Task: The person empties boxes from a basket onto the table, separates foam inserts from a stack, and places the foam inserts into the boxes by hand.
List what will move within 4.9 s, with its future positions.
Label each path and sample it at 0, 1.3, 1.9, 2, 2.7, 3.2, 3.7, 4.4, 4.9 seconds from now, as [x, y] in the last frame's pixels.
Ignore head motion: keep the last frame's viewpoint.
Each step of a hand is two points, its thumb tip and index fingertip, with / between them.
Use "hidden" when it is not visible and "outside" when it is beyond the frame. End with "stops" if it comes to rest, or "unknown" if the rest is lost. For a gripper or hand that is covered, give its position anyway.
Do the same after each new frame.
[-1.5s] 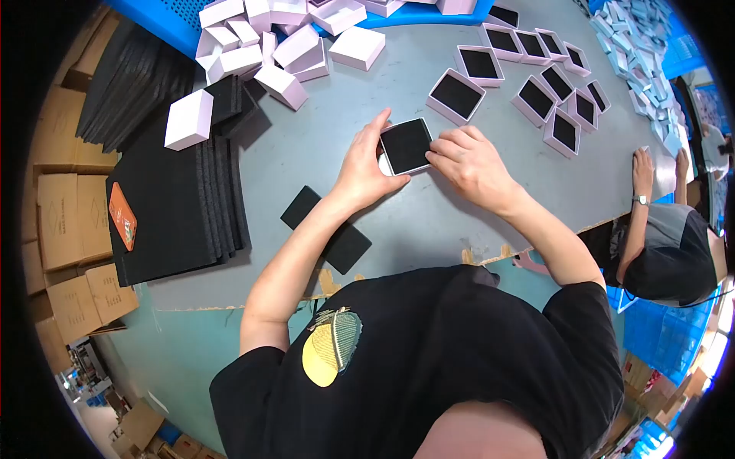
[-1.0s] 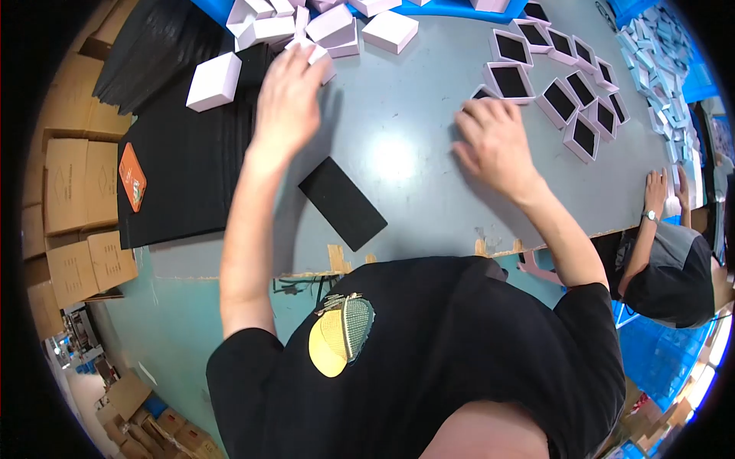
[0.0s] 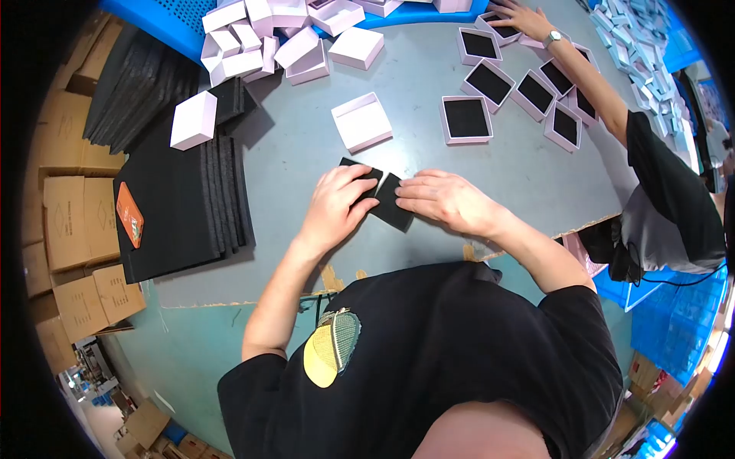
lilac box: [194, 119] [204, 113] [382, 165] [388, 166] [454, 94] stops
black foam insert: [395, 202] [476, 122] stops
black foam insert: [361, 178] [327, 174] [381, 164] [387, 164] [455, 93] stops
stack of black foam inserts: [232, 101] [232, 101] [232, 101] [232, 101] [221, 103] [319, 135] [364, 157] [397, 200] [433, 178]
left hand: [369, 200]/[369, 180] [209, 112]/[184, 101] [387, 194]/[350, 129] [390, 192]/[362, 126] [205, 117]/[198, 97] [207, 118]/[199, 98] [227, 123]/[219, 88] [286, 249]/[286, 247] [209, 49]/[205, 60]
right hand: [423, 213]/[406, 201] [353, 200]/[335, 186] [405, 191]/[395, 179] [409, 189]/[406, 182] [216, 105]/[234, 101] [311, 134]/[298, 125] [355, 168]/[329, 128] [400, 189]/[369, 177] [407, 93]/[402, 65]

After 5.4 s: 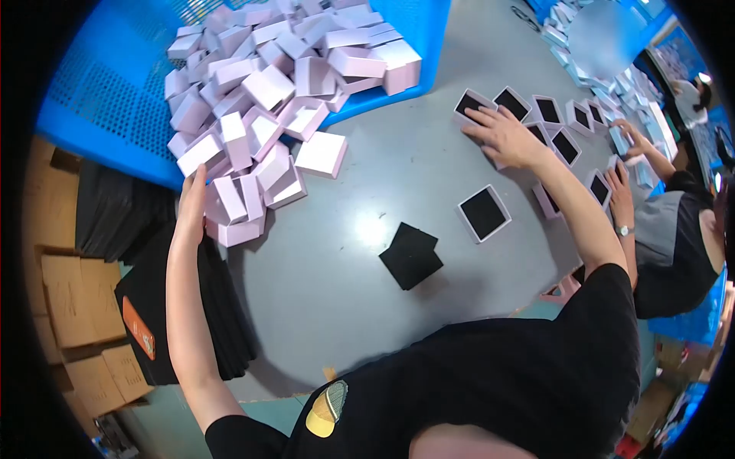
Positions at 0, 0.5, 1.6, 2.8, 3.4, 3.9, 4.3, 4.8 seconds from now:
lilac box: hidden hidden [401, 174] [457, 208] [505, 175] stops
lilac box: hidden hidden hidden [425, 138] [428, 132] [440, 205] [465, 194] [473, 199]
lilac box: hidden hidden hidden [497, 174] [497, 174] [497, 174] [497, 174] [447, 183]
black foam insert: hidden hidden hidden [474, 189] [507, 177] stops
black foam insert: hidden hidden hidden hidden hidden [451, 189] [464, 194] [474, 200]
left hand: [199, 164]/[201, 168] [202, 161]/[194, 177] [210, 150]/[205, 140] [448, 229]/[435, 164] [429, 159]/[433, 130] [436, 222]/[416, 162] [445, 208]/[448, 160] [419, 191]/[418, 159]
right hand: [485, 148]/[467, 128] [355, 16]/[360, 6] [354, 88]/[350, 62] [495, 208]/[493, 201] [463, 290]/[453, 270] [480, 214]/[479, 204] [486, 225]/[475, 210] [485, 245]/[481, 237]

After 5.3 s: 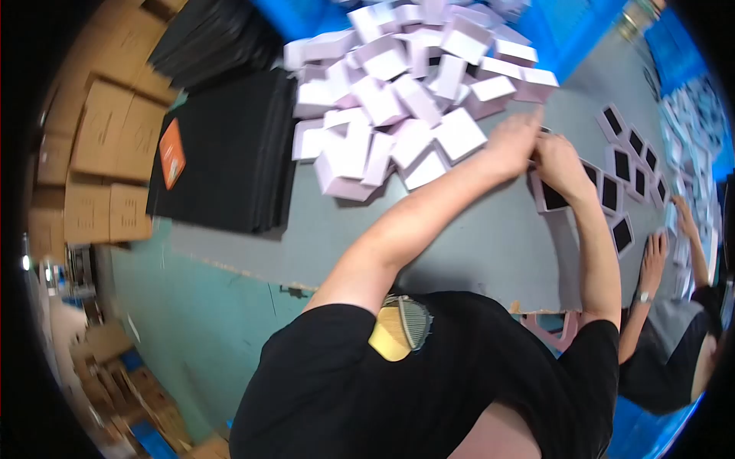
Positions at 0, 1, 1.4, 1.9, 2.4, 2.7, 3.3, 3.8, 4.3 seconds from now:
lilac box: hidden [424, 167] [424, 167] [426, 167] [492, 200] [535, 190] [600, 198] stops
lilac box: [459, 134] [459, 134] [459, 134] [459, 134] [459, 134] [459, 134] [468, 143] [493, 183] [537, 186]
stack of black foam inserts: hidden [266, 207] [384, 259] [445, 266] stops
black foam insert: hidden hidden hidden hidden [502, 200] [536, 190] [600, 196] stops
black foam insert: hidden hidden hidden hidden hidden hidden [510, 243] [551, 169] [539, 186]
right hand: [535, 158]/[535, 151] [270, 232]/[266, 221] [398, 289]/[393, 281] [443, 310]/[439, 294] [515, 222]/[515, 212] [538, 213]/[537, 209] [508, 255]/[511, 246] [551, 188]/[550, 182] [530, 207]/[527, 202]

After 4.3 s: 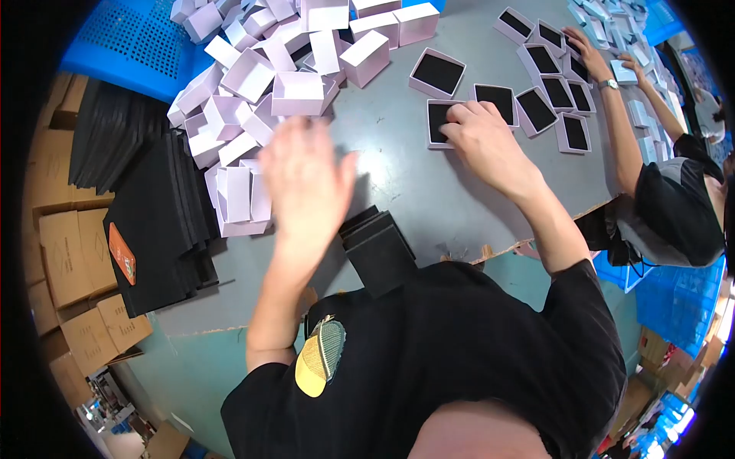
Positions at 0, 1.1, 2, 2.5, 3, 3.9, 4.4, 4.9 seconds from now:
lilac box: [446, 123] [469, 111] [469, 111] [469, 111] [469, 111] hidden hidden hidden
lilac box: hidden [412, 136] [488, 68] stops
lilac box: hidden [286, 122] [305, 147] [392, 162] [543, 121] stops
lilac box: [297, 93] [297, 93] [297, 93] [297, 93] [349, 117] [438, 128] stops
lilac box: hidden hidden hidden [306, 91] [306, 91] [310, 92] [372, 168] [481, 112]
black foam insert: [442, 122] [471, 108] [471, 108] [471, 108] [471, 108] hidden hidden hidden
black foam insert: hidden [411, 139] [489, 66] stops
black foam insert: hidden hidden [372, 245] [393, 159] [544, 120] stops
black foam insert: hidden hidden hidden hidden [371, 246] [436, 128] stops
black foam insert: hidden hidden hidden hidden hidden hidden [393, 163] [481, 112]
left hand: [341, 161]/[319, 118] [401, 171]/[383, 116] [310, 163]/[283, 112] [390, 191]/[373, 139] [350, 144]/[339, 111] [333, 122]/[308, 107] [382, 196]/[348, 128] [369, 85]/[380, 72]
right hand: [451, 147]/[446, 143] [434, 157]/[426, 145] [408, 266]/[393, 256] [416, 180]/[409, 172] [399, 274]/[387, 253] [433, 191]/[430, 178] [420, 190]/[417, 179] [433, 197]/[438, 187]

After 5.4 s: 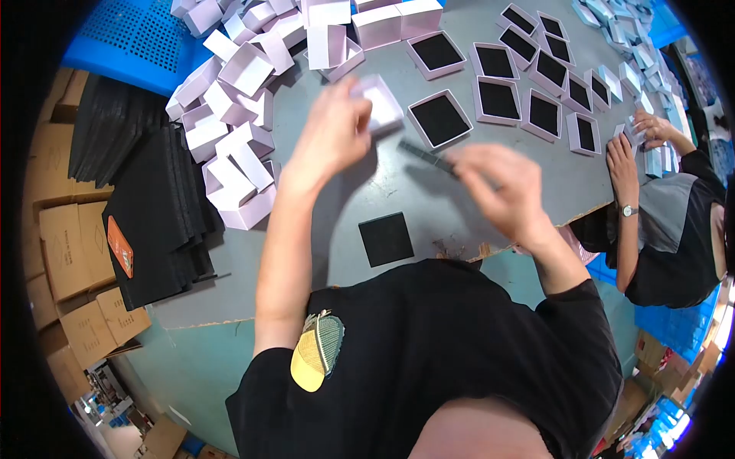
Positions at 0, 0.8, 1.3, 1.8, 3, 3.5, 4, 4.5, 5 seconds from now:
lilac box: [377, 106] [437, 127] [437, 127] hidden hidden hidden hidden hidden hidden
lilac box: [327, 46] [325, 45] [377, 171] [407, 159] [513, 122] stops
lilac box: hidden hidden hidden hidden hidden [209, 195] [192, 169] [378, 145] [380, 139]
black foam insert: [428, 158] [437, 127] [437, 127] hidden hidden hidden hidden hidden hidden
black foam insert: [386, 239] [376, 240] [372, 165] hidden [515, 121] stops
stack of black foam inserts: hidden hidden hidden hidden [208, 218] [352, 256] [361, 249] stops
black foam insert: hidden hidden hidden hidden hidden hidden [337, 230] [405, 117] [374, 142]
left hand: [358, 129]/[362, 119] [323, 64]/[333, 46] [381, 195]/[345, 128] [343, 263]/[341, 229] unknown
right hand: [457, 173]/[452, 163] [403, 263]/[397, 250] [412, 179]/[402, 166] [388, 160]/[383, 151] [219, 254]/[219, 245] [370, 285]/[343, 272] [382, 208]/[378, 203] [436, 134]/[434, 125] [397, 159]/[394, 152]

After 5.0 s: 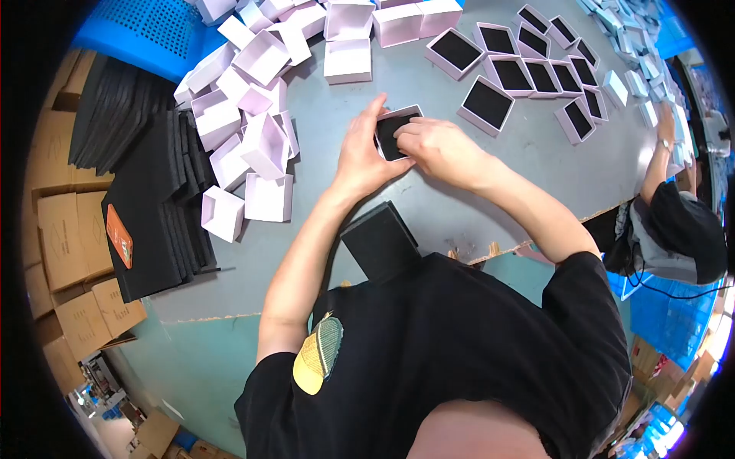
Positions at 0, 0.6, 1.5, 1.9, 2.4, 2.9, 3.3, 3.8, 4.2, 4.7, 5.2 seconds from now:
lilac box: [399, 133] [459, 86] [459, 86] [459, 86] [459, 86] [459, 86] [459, 86] hidden hidden hidden hidden
lilac box: [265, 145] [265, 146] [421, 107] [417, 94] [417, 94] [417, 94] [417, 94] hidden hidden hidden hidden
lilac box: [269, 197] [269, 197] [269, 197] [278, 198] [387, 153] [444, 130] stops
lilac box: hidden hidden [271, 139] [271, 139] [271, 139] [280, 145] [364, 163] [412, 109] stops
lilac box: [223, 213] [223, 213] [223, 213] [223, 213] [223, 213] [223, 213] [223, 213] [219, 209] [314, 200] [396, 148] [405, 143]
lilac box: hidden hidden [223, 167] [223, 167] [223, 167] [223, 167] [223, 167] [223, 167] [223, 167] [223, 167] [263, 170]
black foam insert: [395, 135] [462, 83] [462, 83] [462, 83] [462, 83] [462, 83] [462, 83] hidden hidden hidden hidden
black foam insert: hidden [361, 246] [418, 105] [415, 92] [415, 92] [415, 92] [415, 92] hidden hidden hidden hidden
black foam insert: hidden hidden hidden [361, 247] [385, 151] [414, 134] stops
black foam insert: hidden hidden hidden hidden hidden [372, 243] [351, 153] [412, 108] stops
black foam insert: hidden hidden hidden hidden hidden hidden hidden hidden [378, 178] [395, 145] [405, 143]
left hand: [409, 161]/[381, 94] [251, 169]/[266, 137] [315, 187]/[326, 144] [272, 222]/[266, 207] [398, 177]/[375, 111] [274, 171]/[274, 165] [374, 181]/[352, 139] [261, 218]/[237, 202] [326, 218]/[310, 198] [387, 185]/[363, 119] [281, 192]/[272, 190]
right hand: [413, 154]/[410, 148] [405, 265]/[387, 243] [428, 131]/[432, 127] [403, 268]/[387, 253] [411, 166]/[411, 165] [415, 256]/[396, 247] [388, 168]/[378, 157] [417, 218]/[405, 204] [422, 199]/[411, 184] [410, 163]/[411, 161] [419, 239]/[408, 227]

